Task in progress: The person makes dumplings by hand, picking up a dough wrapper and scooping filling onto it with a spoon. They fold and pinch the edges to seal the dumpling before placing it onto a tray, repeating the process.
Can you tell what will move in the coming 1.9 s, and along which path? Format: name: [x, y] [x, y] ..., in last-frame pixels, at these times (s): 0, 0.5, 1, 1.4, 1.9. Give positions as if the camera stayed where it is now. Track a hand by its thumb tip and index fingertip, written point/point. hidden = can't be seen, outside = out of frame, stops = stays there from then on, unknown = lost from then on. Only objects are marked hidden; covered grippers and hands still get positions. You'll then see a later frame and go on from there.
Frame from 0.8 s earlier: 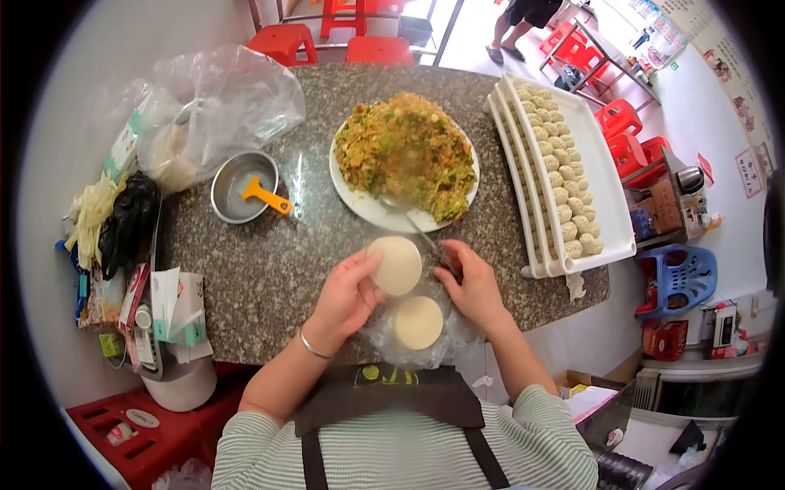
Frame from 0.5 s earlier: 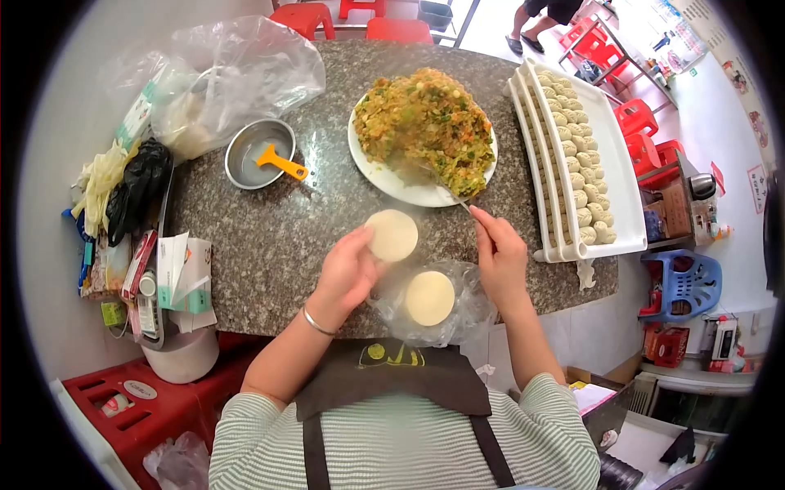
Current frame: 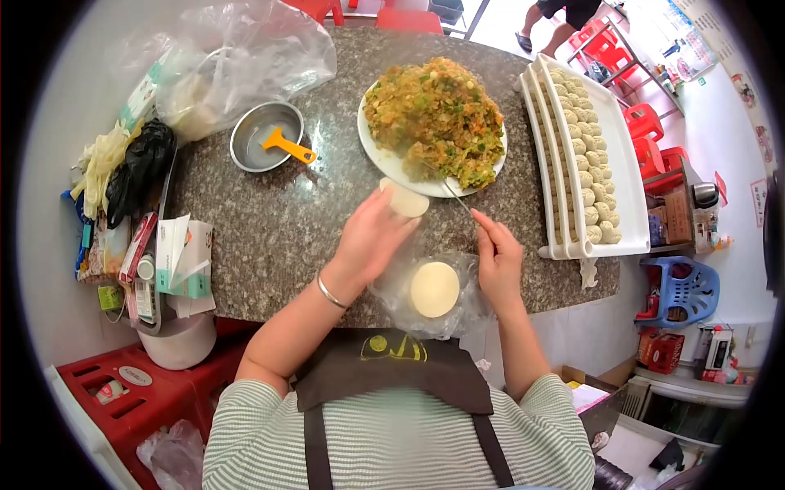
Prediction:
metal spoon: [456, 196] [445, 208] [445, 200] [440, 218] [437, 223]
left hand: [385, 188]/[406, 182] [388, 189]/[408, 181] [377, 182]/[399, 175] [381, 187]/[400, 178] [369, 188]/[392, 180]
right hand: [477, 234]/[472, 214] [477, 250]/[474, 229] [475, 247]/[470, 227] [470, 254]/[463, 235] [476, 259]/[463, 246]

